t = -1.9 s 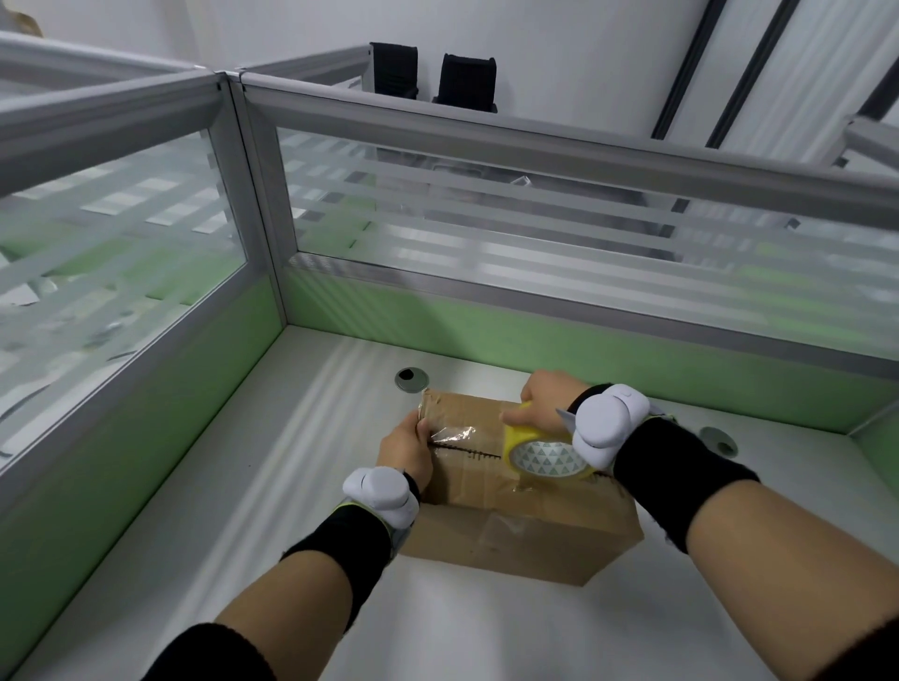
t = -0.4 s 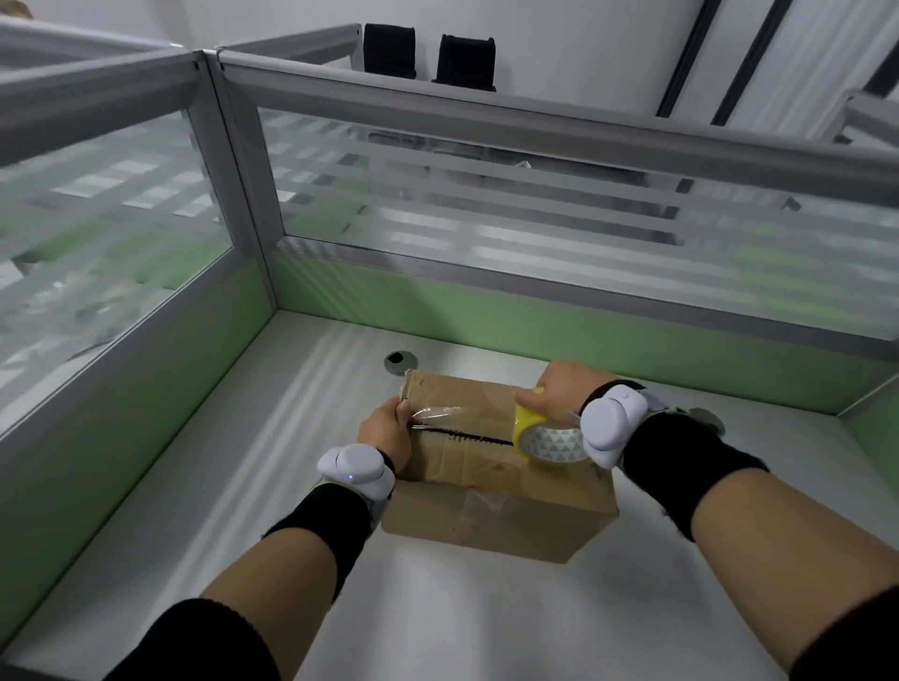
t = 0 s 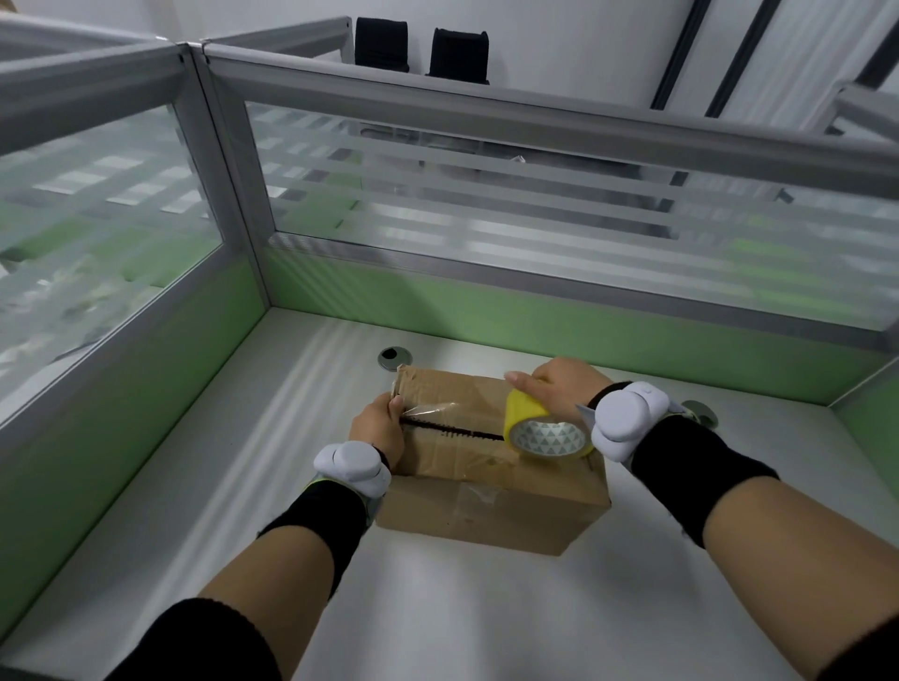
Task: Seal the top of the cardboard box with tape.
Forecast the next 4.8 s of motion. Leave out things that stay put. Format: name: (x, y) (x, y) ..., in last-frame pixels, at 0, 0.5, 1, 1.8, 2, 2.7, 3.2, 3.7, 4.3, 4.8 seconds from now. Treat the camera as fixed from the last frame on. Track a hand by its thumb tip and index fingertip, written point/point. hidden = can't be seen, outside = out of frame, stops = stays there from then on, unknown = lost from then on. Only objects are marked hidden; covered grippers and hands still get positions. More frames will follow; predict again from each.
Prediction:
yellow tape roll: (546, 427) (552, 428) (571, 435) (590, 440) (593, 438) (628, 442) (640, 439) (668, 466) (680, 451) (690, 466)
right hand: (503, 370)/(555, 393) (521, 374)/(563, 399) (536, 384)/(578, 412) (545, 396)/(592, 407) (550, 382)/(601, 410) (582, 396)/(633, 416) (612, 377)/(657, 418) (626, 407)/(675, 440) (655, 399)/(675, 419) (665, 411)/(694, 441)

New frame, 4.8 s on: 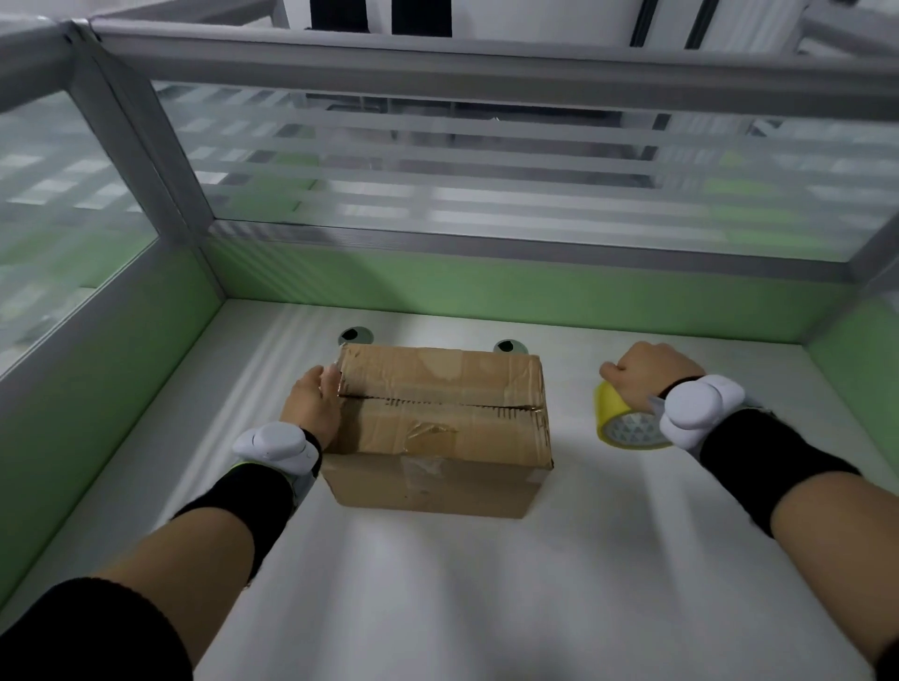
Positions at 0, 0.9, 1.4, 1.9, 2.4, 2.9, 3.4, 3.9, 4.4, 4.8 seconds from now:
brown cardboard box: (438, 430) (407, 426) (404, 430) (402, 430) (401, 429) (404, 427) (401, 413) (397, 400) (399, 394) (400, 393)
yellow tape roll: (634, 417) (649, 428) (650, 435) (639, 447) (622, 456) (611, 465) (581, 490) (531, 503) (518, 501) (524, 532)
left hand: (331, 367)/(333, 385) (536, 353)/(531, 371) (545, 369)/(533, 374) (554, 379)/(523, 347) (553, 381)/(525, 345) (551, 404)/(543, 357) (522, 424)/(534, 373) (489, 424)/(509, 374) stops
right hand: (608, 364)/(636, 391) (611, 375)/(643, 395) (611, 386)/(640, 403) (601, 402)/(626, 419) (583, 407)/(603, 433) (570, 416)/(587, 451) (552, 441)/(555, 460) (498, 469)/(528, 488) (499, 484)/(500, 499) (502, 489)/(513, 511)

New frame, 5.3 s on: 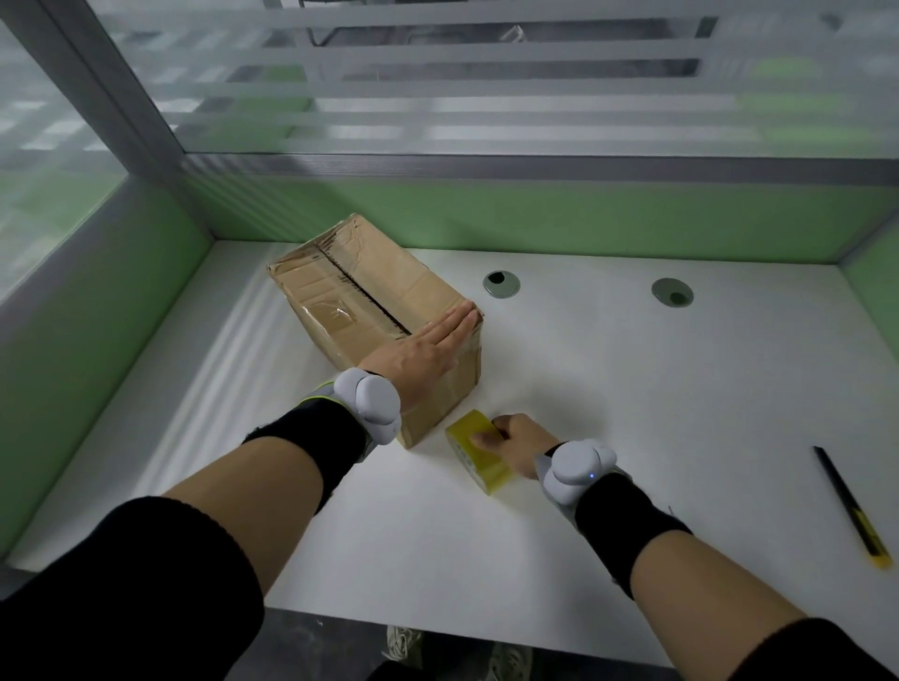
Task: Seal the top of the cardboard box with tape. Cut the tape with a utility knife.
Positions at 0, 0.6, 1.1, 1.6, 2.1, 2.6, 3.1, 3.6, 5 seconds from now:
yellow tape roll: (480, 451) (490, 458) (492, 457) (499, 449) stops
black and yellow utility knife: (853, 507) (853, 507) (853, 507) (853, 507) (853, 507) (859, 512) (827, 498) (777, 415) (658, 205)
left hand: (452, 348)/(471, 299) (454, 348)/(471, 300) (464, 350)/(477, 304) (590, 375)/(607, 352) (769, 456)/(790, 438) (801, 489)/(819, 474) (752, 465)/(769, 451) (697, 392)/(716, 374) (572, 237)/(594, 211)
right hand: (468, 435)/(478, 443) (469, 427)/(492, 444) (478, 433)/(503, 439) (600, 414)/(594, 411) (820, 477)/(816, 465) (861, 525)/(868, 514) (829, 523)/(824, 528) (762, 426)/(773, 449) (663, 219)/(649, 252)

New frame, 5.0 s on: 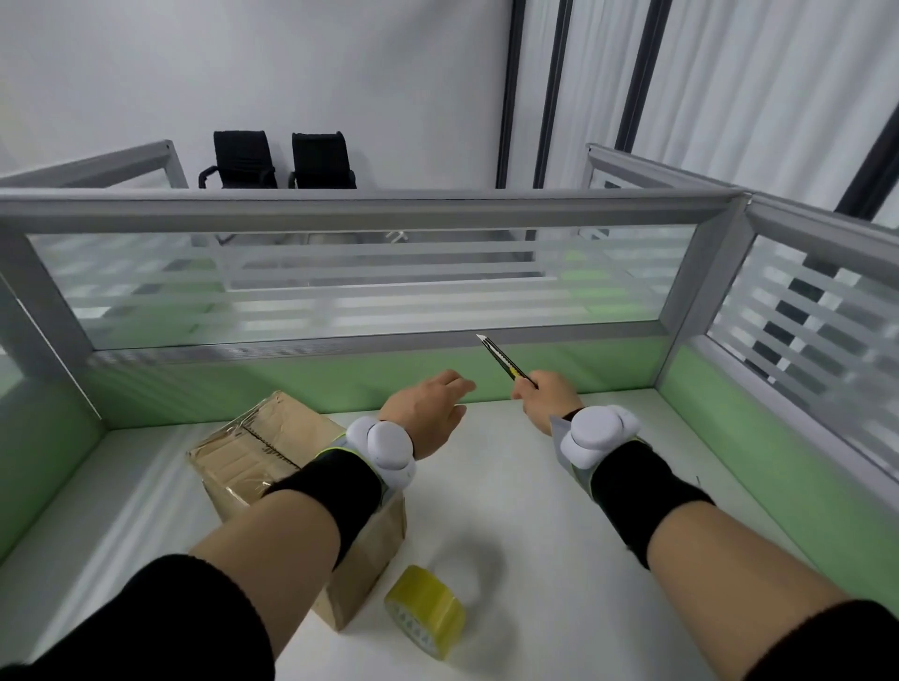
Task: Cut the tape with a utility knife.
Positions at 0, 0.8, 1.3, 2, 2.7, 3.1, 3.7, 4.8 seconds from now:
yellow tape roll: (424, 611) (424, 611) (424, 611) (428, 611) (419, 615) (415, 608) (423, 611) (504, 541)
black and yellow utility knife: (515, 371) (501, 452) (466, 509) (436, 547) (437, 535) (491, 499) (504, 508) (582, 482)
left hand: (464, 398)/(475, 378) (436, 488)/(441, 465) (400, 576)/(391, 580) (388, 581)/(379, 592) (379, 581)/(375, 603) (373, 583)/(367, 605) (386, 576)/(385, 595) (483, 505)/(482, 517)
right hand: (522, 379)/(519, 401) (505, 448)/(516, 477) (470, 498)/(491, 526) (437, 538)/(452, 550) (442, 528)/(457, 533) (497, 494)/(515, 511) (517, 500)/(520, 525) (579, 481)/(606, 515)

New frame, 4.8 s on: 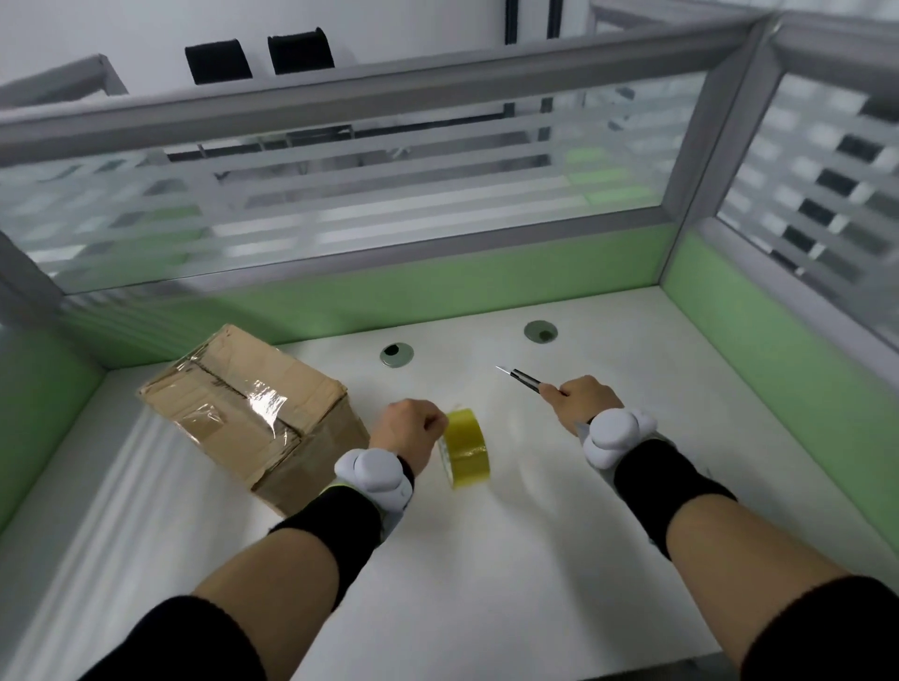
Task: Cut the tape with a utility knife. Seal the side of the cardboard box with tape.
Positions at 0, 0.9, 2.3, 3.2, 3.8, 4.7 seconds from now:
yellow tape roll: (464, 448) (538, 437) (608, 442) (548, 395) (533, 369) (528, 380)
black and yellow utility knife: (539, 386) (612, 416) (682, 486) hidden hidden hidden
left hand: (439, 415)/(441, 427) (512, 405)/(510, 416) (578, 414)/(576, 423) (519, 374)/(516, 379) (505, 344)/(494, 342) (498, 341)/(486, 334)
right hand: (545, 385)/(568, 417) (630, 420)/(619, 435) (676, 451)/(676, 455) (541, 383)/(560, 396) (526, 356)/(549, 366) (520, 369)/(528, 374)

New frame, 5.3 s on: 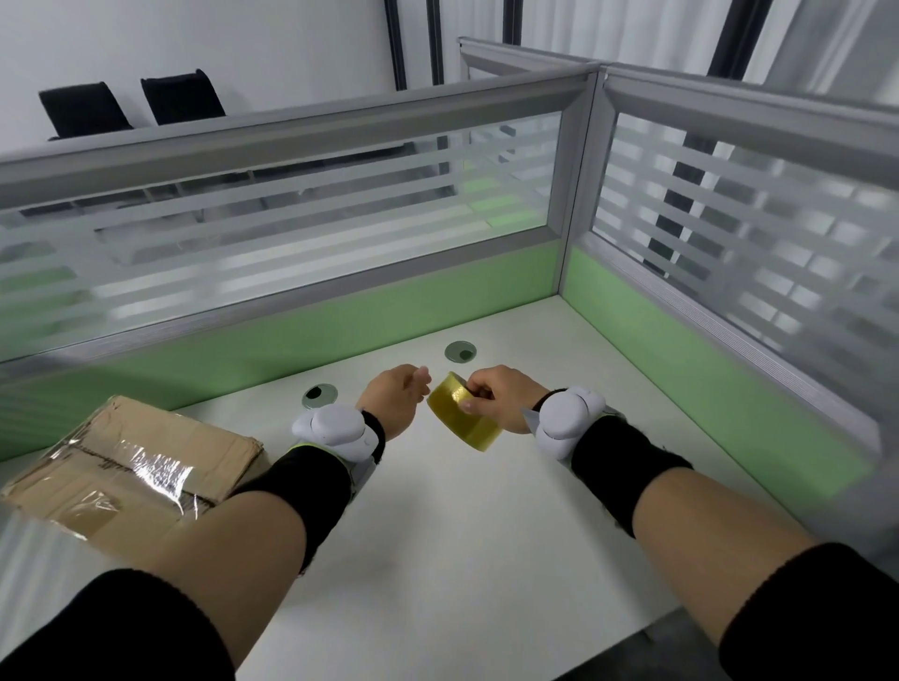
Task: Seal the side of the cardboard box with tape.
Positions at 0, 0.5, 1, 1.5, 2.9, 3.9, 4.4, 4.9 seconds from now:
brown cardboard box: (135, 482) (135, 482) (135, 482) (135, 482) (169, 506) (170, 497) (201, 488) (202, 479)
yellow tape roll: (465, 411) (477, 416) (503, 443) (518, 462) (495, 470) stops
left hand: (422, 366)/(429, 386) (430, 391)/(433, 404) (468, 434)/(459, 440) (468, 464)/(464, 461) (176, 475)/(185, 453) (222, 537)/(227, 491) (301, 480)/(293, 452) (308, 472)/(296, 410)
right hand: (460, 401)/(468, 402) (470, 407)/(479, 407) (498, 440)/(517, 444) (519, 467)/(525, 465) (230, 457)/(239, 445) (264, 459)/(267, 451) (319, 432)/(319, 419) (314, 434)/(310, 450)

